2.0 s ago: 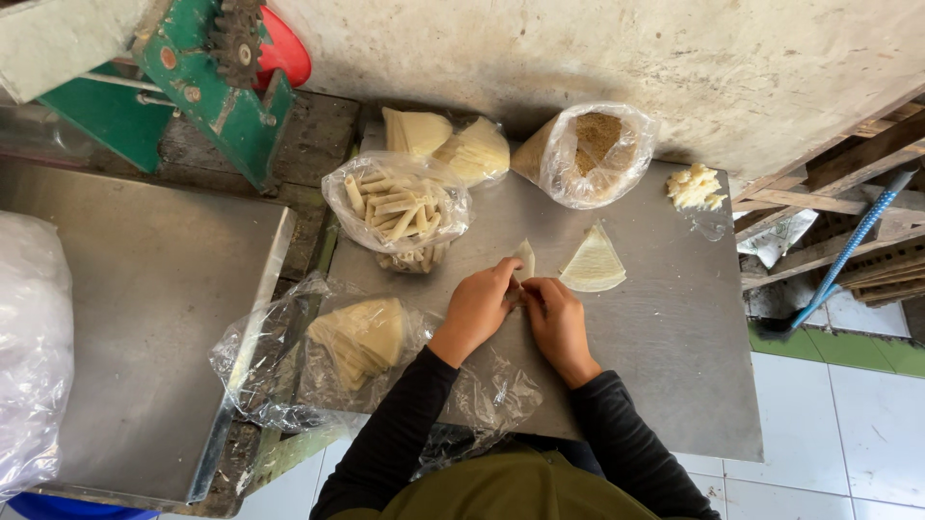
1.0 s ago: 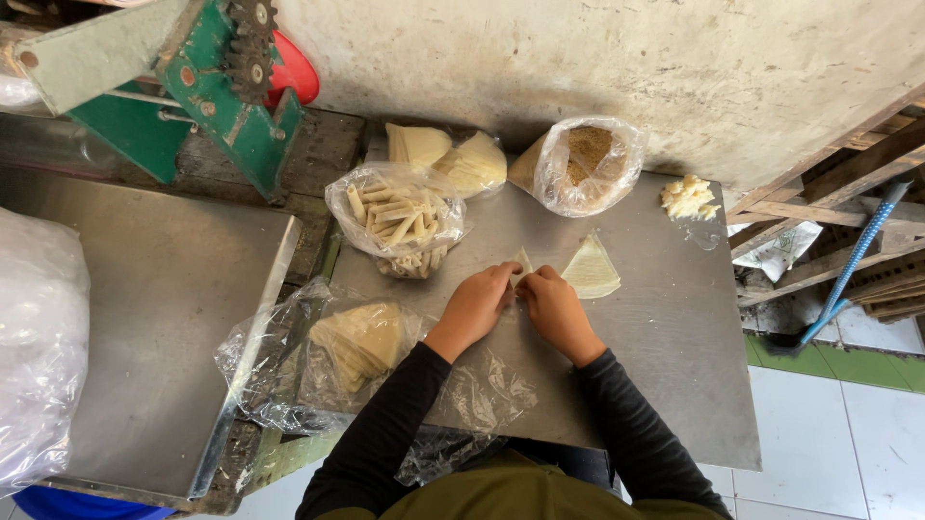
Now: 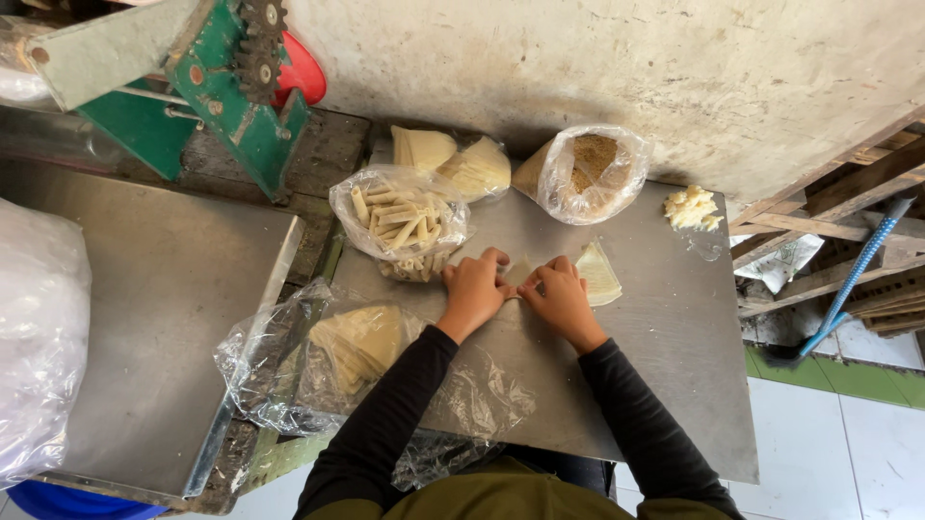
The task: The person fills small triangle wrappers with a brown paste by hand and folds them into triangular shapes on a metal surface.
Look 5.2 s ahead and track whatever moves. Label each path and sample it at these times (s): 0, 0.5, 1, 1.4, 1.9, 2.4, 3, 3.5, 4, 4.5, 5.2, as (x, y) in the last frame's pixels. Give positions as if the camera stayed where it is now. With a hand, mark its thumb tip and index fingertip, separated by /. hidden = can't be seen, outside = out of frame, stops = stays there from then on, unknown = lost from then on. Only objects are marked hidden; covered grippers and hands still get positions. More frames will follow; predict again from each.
triangular pastry wrapper: (516, 282) (516, 280) (517, 282) (518, 282) (519, 268) (528, 267) (347, 215) hidden hidden hidden hidden
triangular pastry wrapper: (598, 276) (598, 276) (598, 276) (598, 276) (598, 276) (598, 276) (598, 276) (598, 276) (590, 279) (573, 292) (522, 313)
small clear plastic spoon: hidden hidden hidden hidden hidden hidden (592, 182) (599, 176) (607, 173) (615, 238) (537, 308)
left hand: (516, 288)/(507, 265) (512, 282)/(511, 264) (513, 285)/(514, 265) (511, 279)/(489, 243) (512, 237)/(502, 216) (521, 274)/(517, 254) (371, 229)/(332, 206) (538, 277)/(530, 253) (562, 288)/(562, 261) (544, 295)/(538, 269) (491, 319)/(485, 297)
right hand: (522, 289)/(530, 286) (522, 289)/(525, 282) (523, 288)/(527, 281) (524, 275)/(535, 264) (527, 231)/(534, 234) (596, 226)/(593, 232) (589, 195)/(594, 178) (616, 154)/(609, 157) (640, 163)/(622, 163) (673, 236)/(650, 234) (566, 300)/(549, 301)

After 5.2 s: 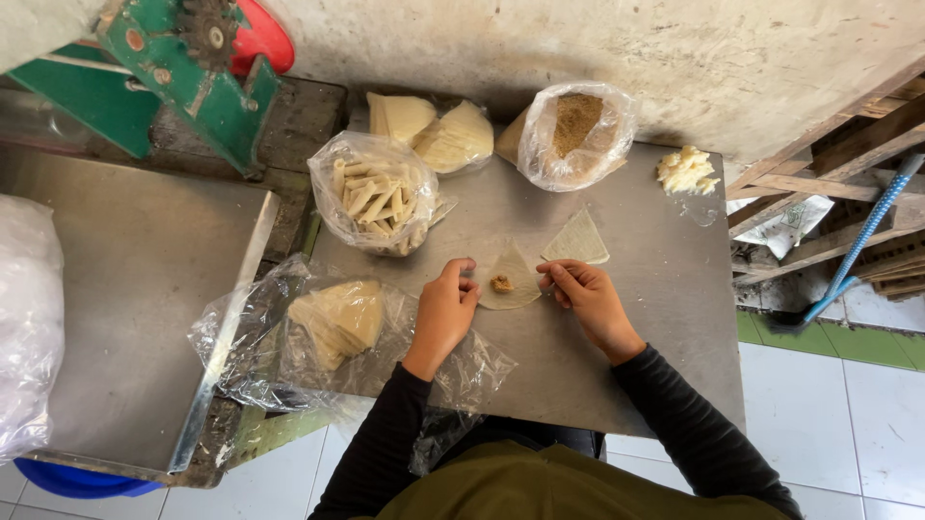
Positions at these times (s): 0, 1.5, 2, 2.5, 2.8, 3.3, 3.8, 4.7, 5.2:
left hand: (479, 289)/(473, 266) (497, 289)/(492, 258) (504, 285)/(496, 255) (504, 286)/(496, 256) (507, 285)/(499, 258) (506, 285)/(498, 257) (509, 307)/(508, 269) (502, 283)/(503, 268) (498, 280)/(498, 260)
right hand: (556, 268)/(539, 269) (566, 212)/(578, 192) (537, 286)/(543, 282) (535, 287)/(545, 277) (535, 281)/(542, 281) (522, 292)/(518, 279) (521, 295)/(511, 280) (512, 291)/(511, 281) (508, 282)/(516, 272)

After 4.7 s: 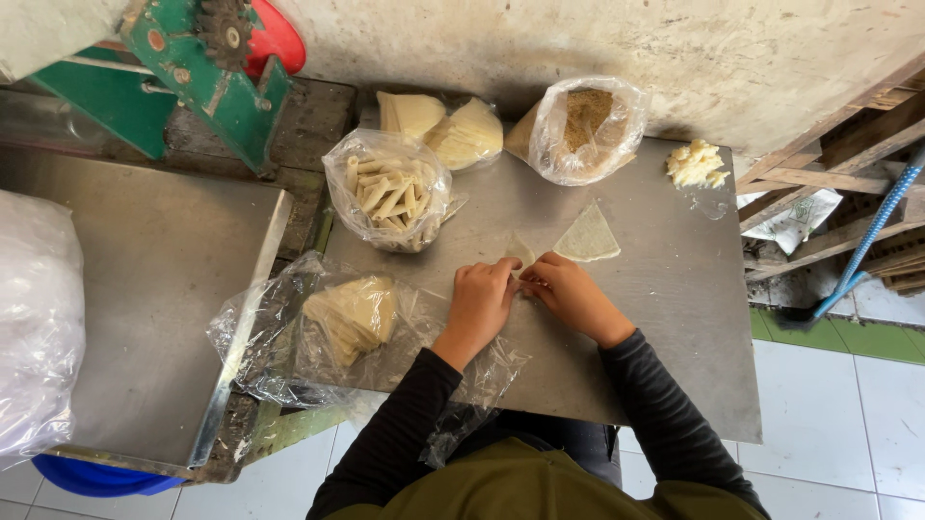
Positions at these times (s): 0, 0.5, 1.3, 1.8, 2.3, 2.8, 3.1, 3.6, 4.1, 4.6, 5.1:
triangular pastry wrapper: (519, 266) (518, 271) (522, 264) (523, 263) (521, 255) (516, 228) (521, 225) (522, 222) (518, 229) hidden hidden
left hand: (517, 280)/(518, 265) (513, 277)/(513, 257) (519, 271)/(515, 249) (520, 266)/(502, 240) (514, 253)/(501, 221) (508, 186)/(491, 150) (518, 232)/(517, 201) (520, 223)/(512, 203) (518, 239)/(513, 211) (412, 180)/(376, 154) (568, 241)/(564, 210)
right hand: (527, 288)/(526, 278) (522, 279)/(530, 269) (526, 274)/(532, 266) (530, 266)/(535, 261) (531, 252)/(536, 244) (516, 191)/(529, 189) (545, 212)/(549, 210) (577, 229)/(580, 229) (580, 229)/(583, 226) (568, 251)/(574, 243) (597, 130)/(602, 119)

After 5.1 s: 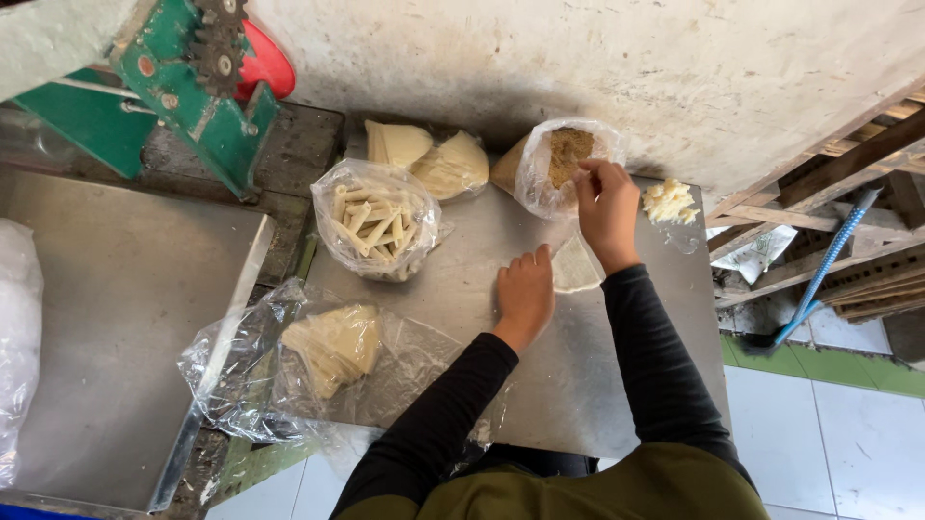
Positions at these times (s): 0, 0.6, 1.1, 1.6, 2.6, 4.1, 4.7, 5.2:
small clear plastic spoon: (580, 172) (587, 164) (603, 166) (609, 266) (601, 280) (602, 201) stops
left hand: (550, 277)/(546, 246) (557, 275)/(539, 239) (554, 273)/(541, 242) (550, 277)/(543, 249) (543, 273)/(545, 249) (568, 285)/(569, 256) stops
right hand: (578, 173)/(583, 162) (611, 157)/(596, 160) (660, 168)/(642, 170) (656, 256)/(639, 258) (634, 275)/(623, 280) (601, 281)/(606, 281) (593, 276)/(599, 275) (596, 283)/(601, 283)

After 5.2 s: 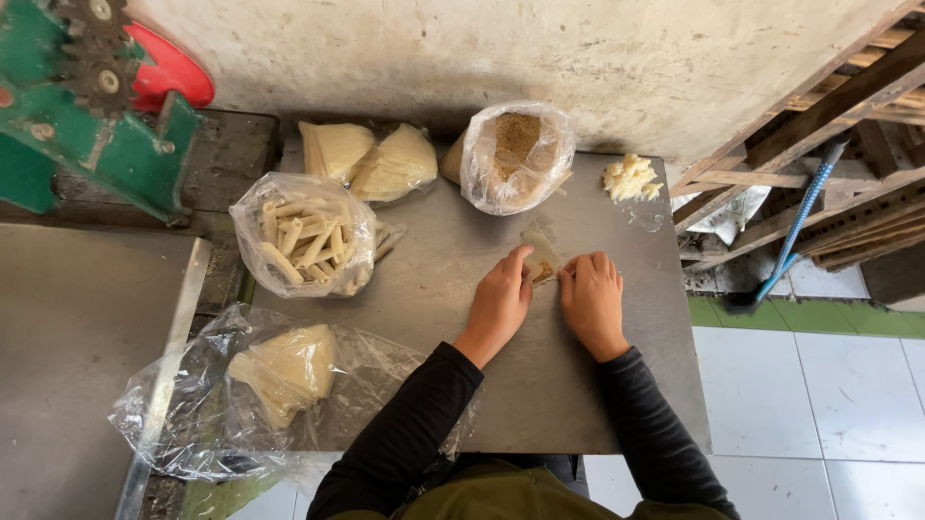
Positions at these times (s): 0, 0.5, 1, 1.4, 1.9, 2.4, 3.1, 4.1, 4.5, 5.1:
left hand: (526, 280)/(527, 248) (525, 279)/(525, 248) (527, 281)/(528, 249) (527, 280)/(528, 248) (527, 279)/(528, 248) (526, 279)/(527, 248) (531, 289)/(531, 252) (533, 272)/(533, 254) (533, 257)/(524, 235) (533, 262)/(536, 249)
right hand: (563, 272)/(568, 272) (567, 271)/(578, 274) (566, 268)/(568, 267) (564, 272)/(575, 273) (554, 269)/(560, 265) (563, 269)/(570, 270) (550, 274)/(549, 262) (544, 278)/(543, 274) (544, 262)/(550, 259) (549, 264)/(551, 261)

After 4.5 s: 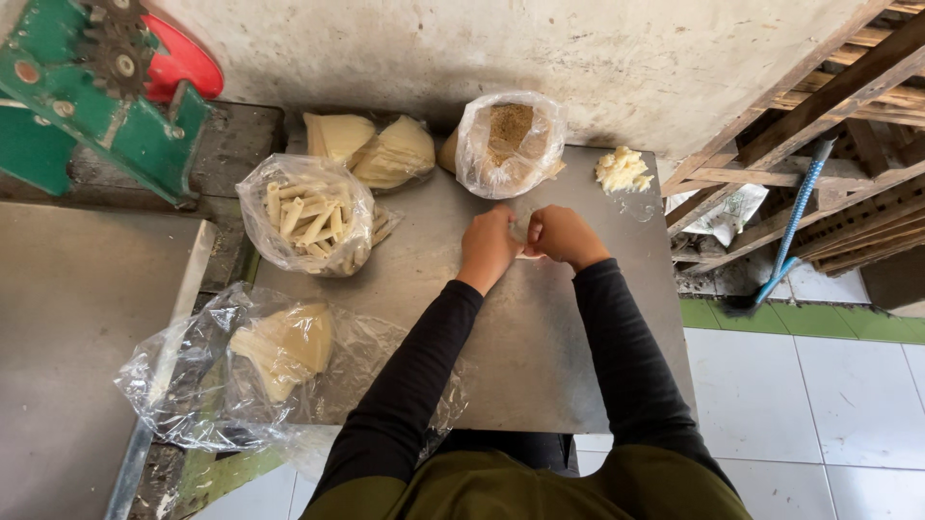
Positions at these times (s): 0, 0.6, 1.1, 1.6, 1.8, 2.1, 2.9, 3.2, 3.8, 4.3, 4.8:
triangular pastry wrapper: (526, 246) (529, 240) (527, 245) (527, 242) (527, 238) (526, 233) (518, 222) (517, 211) (522, 203) (385, 209) hidden
left hand: (520, 242)/(512, 221) (520, 245)/(523, 233) (525, 247)/(523, 231) (522, 238)/(522, 228) (520, 235)/(518, 225) (516, 232)/(521, 219) (505, 224)/(506, 210) (506, 237)/(507, 221) (441, 336)/(434, 308) (415, 441)/(382, 382) (408, 431)/(410, 408)
right hand: (531, 248)/(537, 245) (535, 249)/(538, 246) (533, 252)/(536, 244) (533, 244)/(537, 237) (535, 239)/(538, 234) (534, 234)/(538, 228) (543, 247)/(530, 217) (544, 223)/(523, 195) (536, 207)/(536, 196) (405, 214)/(411, 208) (409, 350)/(389, 346)

